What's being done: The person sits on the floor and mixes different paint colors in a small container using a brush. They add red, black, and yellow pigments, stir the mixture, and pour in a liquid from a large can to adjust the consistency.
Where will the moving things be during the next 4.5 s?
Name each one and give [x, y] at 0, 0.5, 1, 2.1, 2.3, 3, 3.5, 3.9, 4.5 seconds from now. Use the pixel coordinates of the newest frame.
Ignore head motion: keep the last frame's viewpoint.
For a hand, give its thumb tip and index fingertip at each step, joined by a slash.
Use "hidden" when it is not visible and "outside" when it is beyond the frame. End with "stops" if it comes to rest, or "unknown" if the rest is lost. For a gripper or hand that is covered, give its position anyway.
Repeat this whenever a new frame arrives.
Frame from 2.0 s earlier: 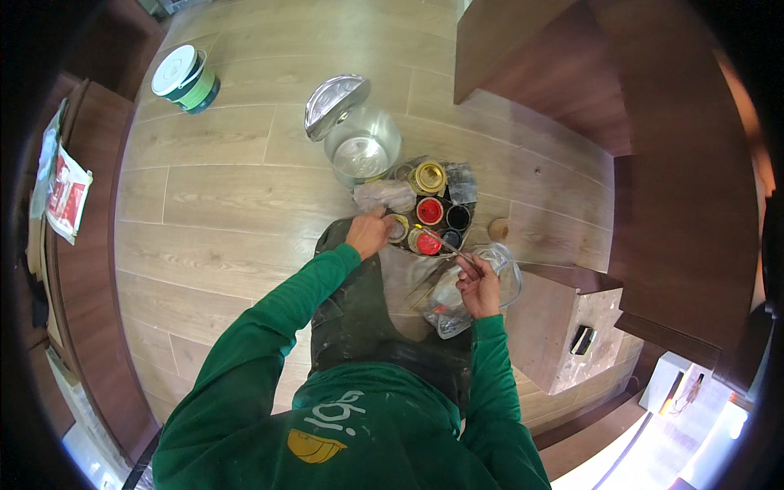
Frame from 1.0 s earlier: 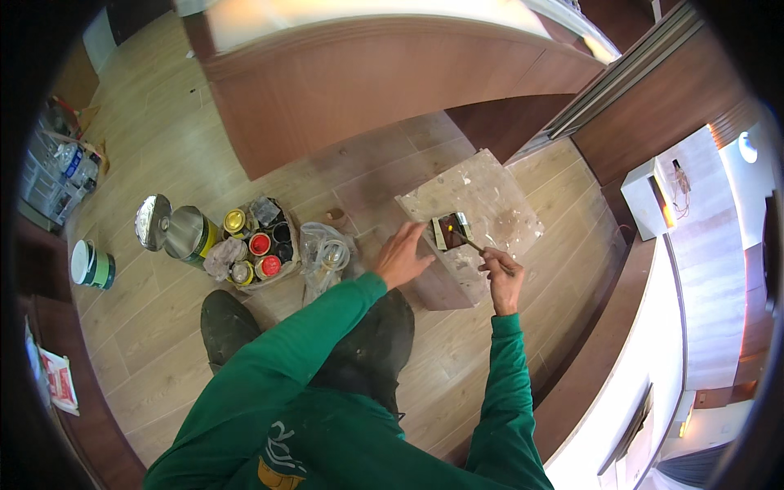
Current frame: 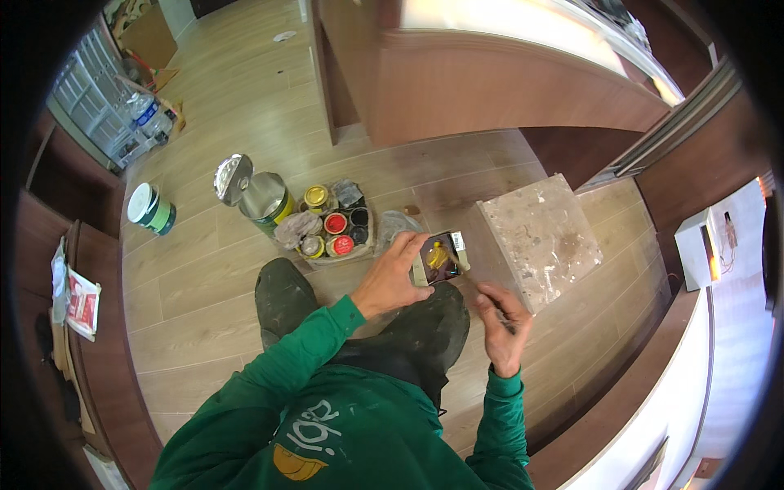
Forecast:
thin paintbrush: [475, 287] [427, 284] [418, 290] [420, 323] [417, 329] [407, 329] [411, 329] [413, 319] [424, 331]
small square paint mixing container: [440, 257] [380, 262] [366, 262] [368, 296] [368, 286] [368, 275] [371, 273] [377, 277] [379, 277]
left hand: [429, 292]/[426, 235] [385, 298]/[371, 239] [375, 299]/[356, 243] [369, 329]/[364, 270] [378, 321]/[361, 266] [382, 307]/[353, 257] [384, 306]/[356, 255] [391, 311]/[364, 258] [391, 308]/[364, 259]
right hand: [477, 306]/[476, 294] [431, 304]/[430, 291] [414, 303]/[412, 290] [421, 330]/[420, 319] [419, 327]/[418, 317] [418, 328]/[416, 320] [417, 326]/[415, 317] [413, 323]/[411, 314] [426, 327]/[426, 322]

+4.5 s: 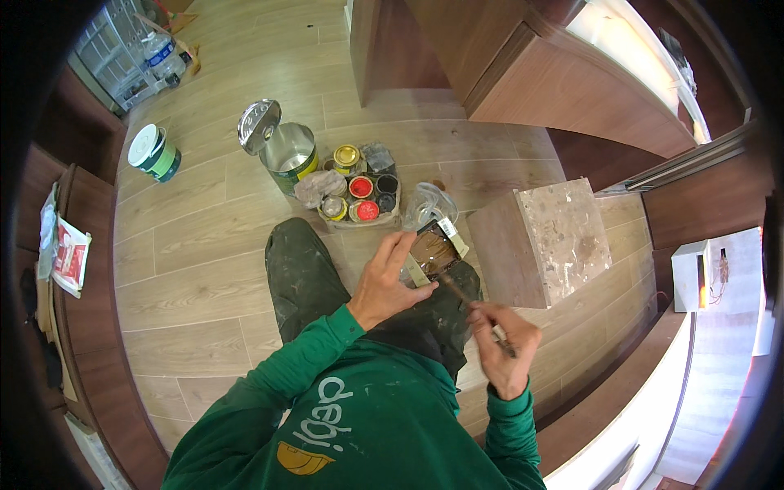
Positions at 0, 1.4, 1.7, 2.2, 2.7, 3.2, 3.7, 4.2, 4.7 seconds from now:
thin paintbrush: [475, 311] [466, 300] [457, 298] [465, 296] [467, 303] [462, 302] [465, 294] [473, 281] [481, 284]
left hand: [431, 284]/[416, 230] [414, 291]/[417, 233] [416, 286]/[413, 227] [425, 284]/[413, 228] [417, 283]/[408, 225] stops
right hand: [479, 307]/[477, 302] [469, 299]/[467, 288] [469, 296]/[467, 287] [463, 298]/[460, 289] [477, 308]/[469, 299] [468, 304]/[460, 295] [465, 297]/[459, 285] [475, 296]/[470, 285] [476, 287]/[472, 277]

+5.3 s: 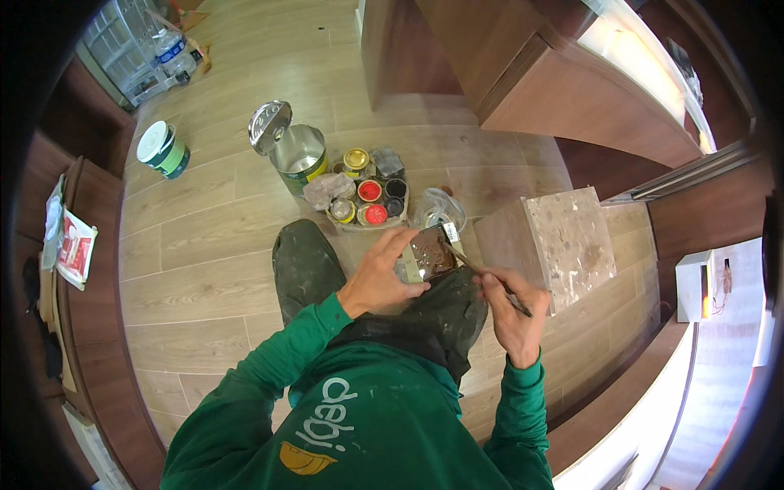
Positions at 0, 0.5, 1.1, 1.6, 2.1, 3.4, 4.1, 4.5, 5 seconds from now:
thin paintbrush: [486, 277] [490, 273] [478, 268] [464, 291] [464, 292] [450, 260] [456, 250] [450, 253] [450, 245]
small square paint mixing container: [431, 252] [432, 250] [425, 254] [420, 252] [421, 249] [373, 204] [365, 192] stops
left hand: [426, 286]/[418, 229] [427, 284]/[420, 228] [412, 286]/[415, 226] [404, 284]/[408, 224] [405, 281]/[410, 222] [374, 248]/[348, 186] [370, 232]/[338, 172] stops
right hand: [481, 285]/[476, 279] [483, 280]/[479, 276] [487, 267]/[476, 265] [472, 288]/[466, 279] [473, 287]/[465, 277] [455, 274]/[452, 259] [465, 270]/[463, 252] [466, 268]/[461, 253] [469, 250]/[458, 244]

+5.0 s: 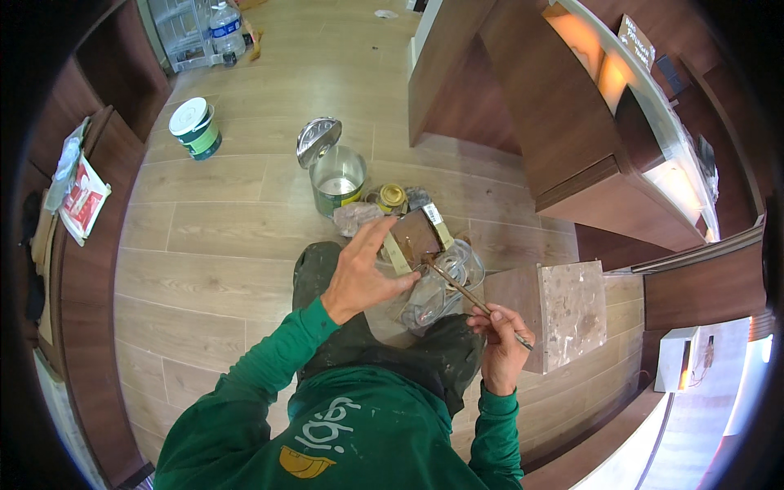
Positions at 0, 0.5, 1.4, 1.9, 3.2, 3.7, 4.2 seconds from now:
thin paintbrush: [479, 304] [474, 287] [444, 243] [443, 244] [475, 258] [458, 256] [465, 263]
small square paint mixing container: [416, 238] [407, 229] [316, 242] [317, 248] [361, 235] [404, 227] [412, 230]
left hand: [413, 274]/[396, 216] [405, 265]/[389, 209] [320, 268]/[297, 231] [320, 274]/[297, 239] [361, 264]/[342, 222] [399, 262]/[386, 209] [406, 265]/[397, 208]
right hand: [496, 311]/[486, 304] [501, 290]/[486, 287] [443, 246]/[444, 243] [437, 244]/[440, 240] [495, 262]/[489, 260] [470, 268]/[468, 259] [466, 276]/[463, 265]

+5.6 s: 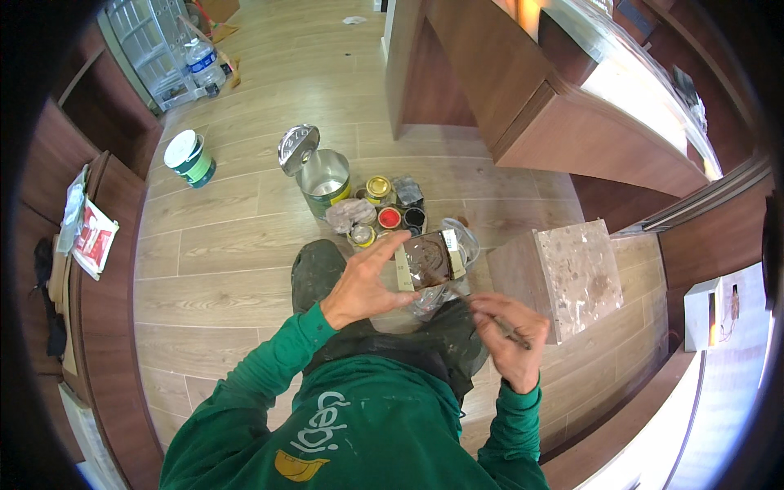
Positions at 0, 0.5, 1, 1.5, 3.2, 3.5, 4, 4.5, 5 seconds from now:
thin paintbrush: [483, 312] [462, 312] [462, 311] [453, 308] [428, 296] [448, 281] [454, 274] [450, 274] [435, 266]
small square paint mixing container: [429, 260] [432, 261] [424, 259] [413, 258] [392, 240] [399, 237] [393, 223] [389, 209] [367, 199]
left hand: [415, 296]/[408, 231] [417, 298]/[412, 235] [410, 296]/[403, 233] [400, 295]/[394, 232] [385, 278]/[367, 216] [392, 275]/[376, 212] [390, 265]/[368, 203] [389, 246]/[365, 187] [367, 231]/[342, 183]
right hand: [476, 311]/[475, 296] [470, 313]/[469, 299] [468, 312]/[466, 299] [469, 311]/[463, 299] [440, 298]/[439, 285] [443, 282]/[442, 269] [454, 283]/[452, 271] [457, 289]/[456, 277] [441, 280]/[438, 269]

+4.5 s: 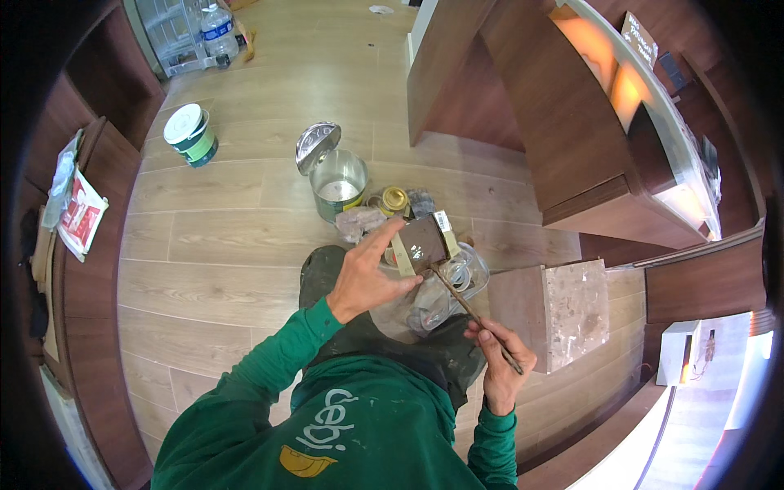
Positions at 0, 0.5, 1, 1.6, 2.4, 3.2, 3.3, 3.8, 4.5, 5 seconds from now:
thin paintbrush: [477, 317] [459, 304] [428, 270] [425, 270] [470, 277] [462, 303] [458, 310] [460, 311] [452, 314] [447, 308]
small square paint mixing container: [424, 244] [396, 223] [323, 264] [330, 265] [366, 260] [411, 261] [412, 261] [415, 260] stops
left hand: [417, 279]/[402, 217] [392, 256]/[372, 202] [328, 292]/[300, 255] [333, 292]/[305, 256] [365, 290]/[343, 246] [401, 297]/[394, 239] stops
right hand: [482, 333]/[482, 320] [463, 317]/[461, 307] [426, 271]/[425, 267] [423, 270]/[421, 266] [491, 272]/[478, 276] [461, 309]/[458, 302] [461, 309]/[458, 302] [459, 308]/[456, 298] [458, 312]/[454, 301] [452, 302]/[451, 292]

